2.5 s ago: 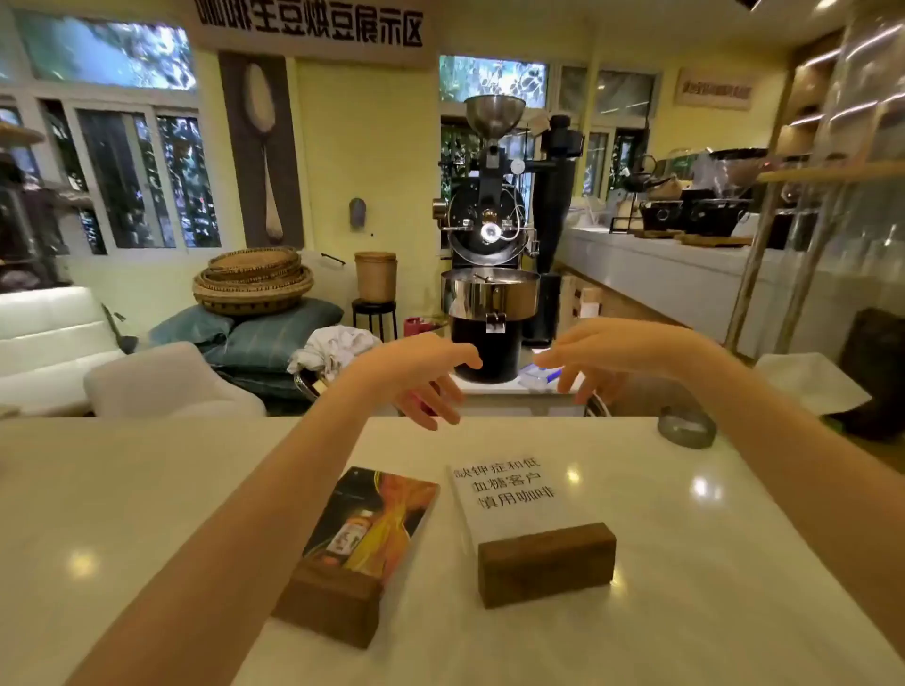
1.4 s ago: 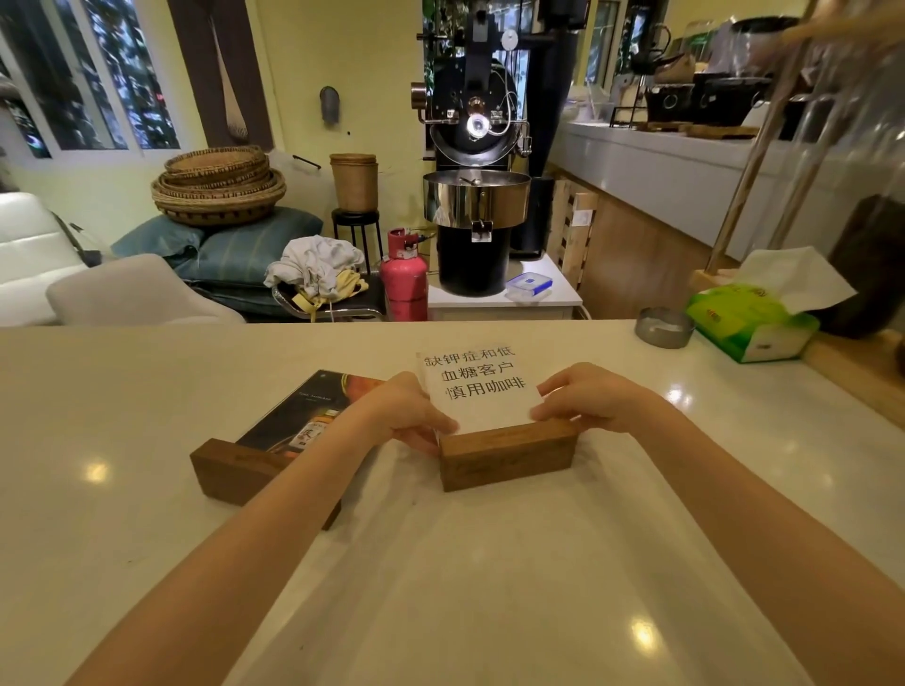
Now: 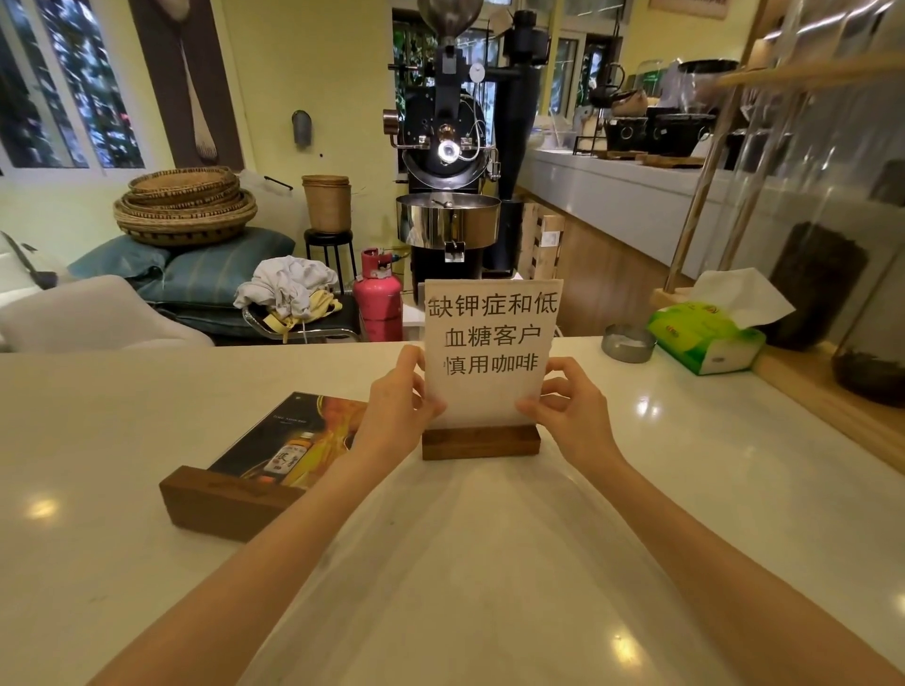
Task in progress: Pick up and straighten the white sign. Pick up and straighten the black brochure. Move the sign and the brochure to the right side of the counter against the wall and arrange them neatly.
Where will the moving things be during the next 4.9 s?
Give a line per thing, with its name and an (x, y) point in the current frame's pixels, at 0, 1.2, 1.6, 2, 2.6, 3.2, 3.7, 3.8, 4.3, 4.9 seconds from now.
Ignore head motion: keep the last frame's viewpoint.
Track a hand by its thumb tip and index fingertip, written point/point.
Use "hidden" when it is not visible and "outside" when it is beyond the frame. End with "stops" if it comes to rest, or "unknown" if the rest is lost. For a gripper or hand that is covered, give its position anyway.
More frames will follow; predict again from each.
white sign with wooden base: (486, 366) (494, 366) (494, 366) (494, 366) (494, 366) (494, 366) (494, 366) (493, 366) (516, 375) (685, 385)
black and orange brochure with wooden base: (276, 458) (276, 458) (269, 465) (302, 408) (308, 382) (321, 383) (330, 385) (330, 385) (363, 375) (553, 352)
left hand: (444, 396)/(430, 364) (255, 435)/(255, 415) (248, 459)/(245, 453) (281, 421)/(271, 397) (295, 407)/(277, 385) (312, 403)/(285, 372) (326, 410)/(285, 361) (328, 413)/(285, 362) (360, 401)/(325, 350) (532, 377)/(506, 325)
right hand: (518, 397)/(535, 372) (342, 454)/(353, 472) (319, 469)/(333, 465) (351, 422)/(374, 397) (368, 405)/(380, 373) (385, 408)/(403, 371) (514, 406)/(538, 376) (518, 406)/(526, 385) (546, 412)/(544, 378) (717, 433)/(717, 402)

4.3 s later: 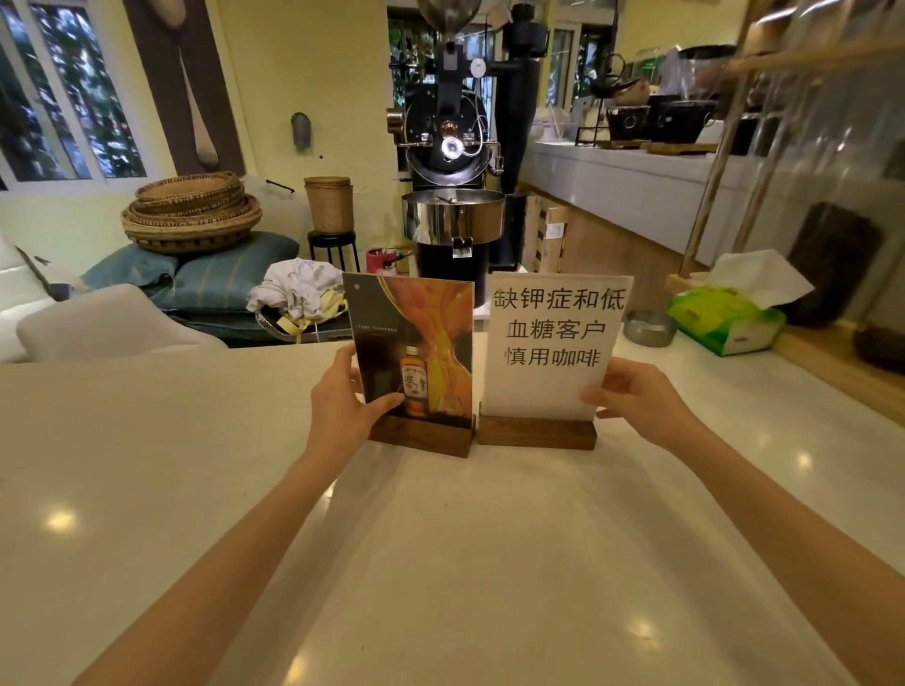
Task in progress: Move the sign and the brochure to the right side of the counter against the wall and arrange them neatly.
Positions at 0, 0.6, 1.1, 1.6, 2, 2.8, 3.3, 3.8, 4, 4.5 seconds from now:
white sign with wooden base: (552, 361) (716, 364) (876, 366) outside outside outside outside outside outside outside
black and orange brochure with wooden base: (414, 364) (578, 338) (715, 329) (789, 322) (819, 319) (832, 316) (849, 314) (846, 315) (850, 314) (863, 311)
left hand: (405, 391)/(367, 343) (566, 362)/(537, 314) (706, 347)/(673, 301) (776, 341)/(750, 295) (802, 342)/(783, 297) (816, 344)/(792, 298) (862, 407)/(869, 399) (838, 454)/(851, 440) (872, 417)/(867, 413) (849, 401)/(836, 364)
right hand: (584, 394)/(579, 363) (752, 408)/(749, 378) outside outside outside outside outside outside outside outside

